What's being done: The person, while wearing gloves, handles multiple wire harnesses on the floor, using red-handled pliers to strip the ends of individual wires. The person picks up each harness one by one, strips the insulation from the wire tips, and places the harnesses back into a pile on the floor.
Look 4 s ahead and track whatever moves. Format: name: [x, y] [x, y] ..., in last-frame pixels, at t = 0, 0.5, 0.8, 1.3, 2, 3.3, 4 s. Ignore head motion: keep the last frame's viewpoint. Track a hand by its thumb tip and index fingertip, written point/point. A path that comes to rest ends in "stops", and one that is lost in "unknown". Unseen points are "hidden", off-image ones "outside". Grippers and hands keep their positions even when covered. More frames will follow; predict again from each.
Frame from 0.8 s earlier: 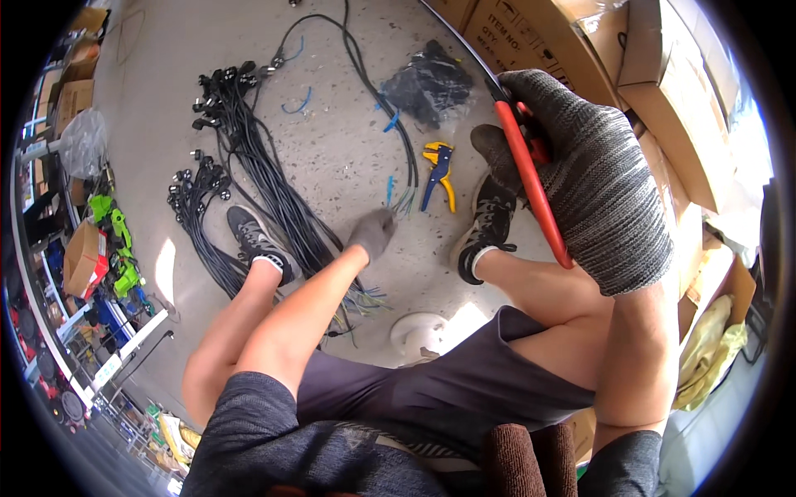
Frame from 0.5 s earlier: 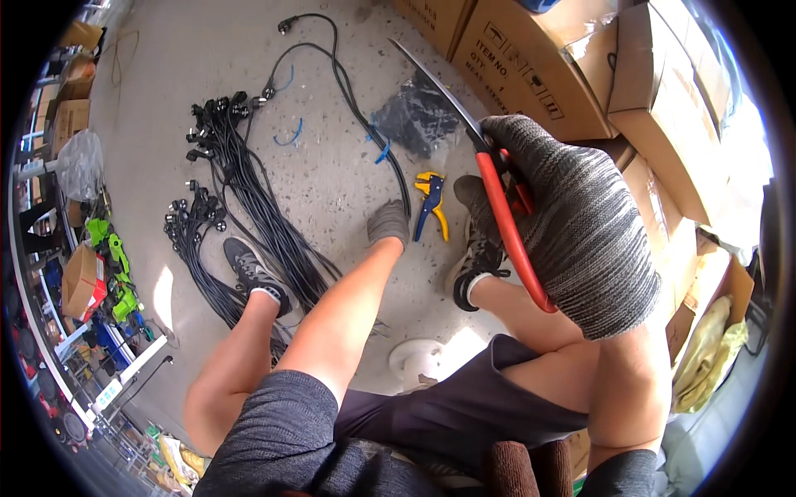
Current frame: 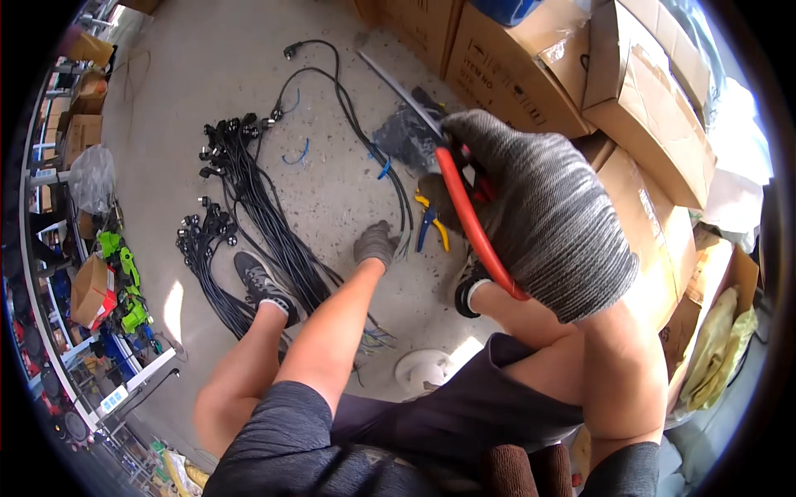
red-handled scissors: [444, 152] [398, 164] [412, 124] [313, 262] [216, 262] [279, 333] [287, 330]
black power cord with plug: [357, 130] [327, 132] [313, 230] [242, 248] [274, 337] [265, 320] [271, 317]
left hand: [392, 235]/[381, 225] [376, 227]/[372, 220] [322, 244]/[332, 231] [199, 308]/[229, 292] [231, 338]/[257, 327] [210, 305]/[212, 308] [228, 306]/[229, 312]
right hand: [445, 184]/[453, 134] [434, 185]/[436, 145] [435, 140]/[442, 126] [303, 321]/[300, 247] [220, 338]/[193, 228] [285, 371]/[261, 312] [290, 363]/[289, 327]

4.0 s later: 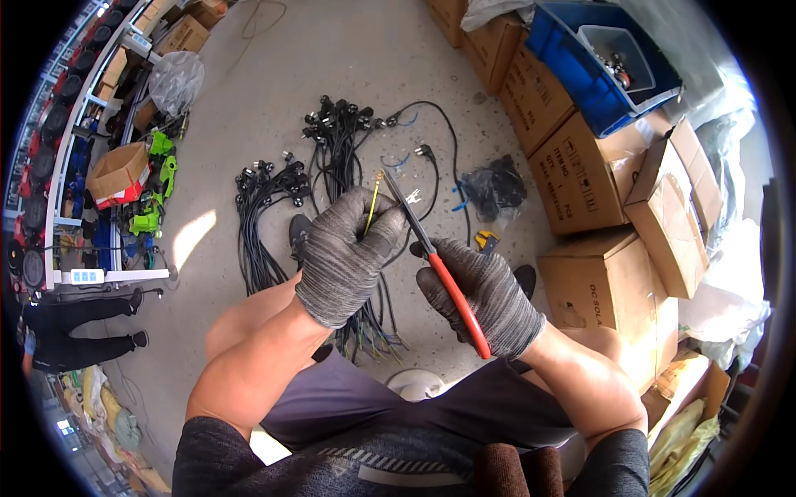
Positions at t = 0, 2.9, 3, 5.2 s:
red-handled scissors: [432, 255] [507, 166] [506, 166] [535, 165]
black power cord with plug: [454, 144] [429, 256] [431, 256] [420, 247]
left hand: [400, 213]/[393, 219] [401, 232]/[416, 218] [402, 234]/[417, 218] [354, 222]/[343, 185]
right hand: [426, 278]/[424, 257] [462, 216]/[489, 151] [461, 216]/[486, 151] [535, 192]/[537, 157]

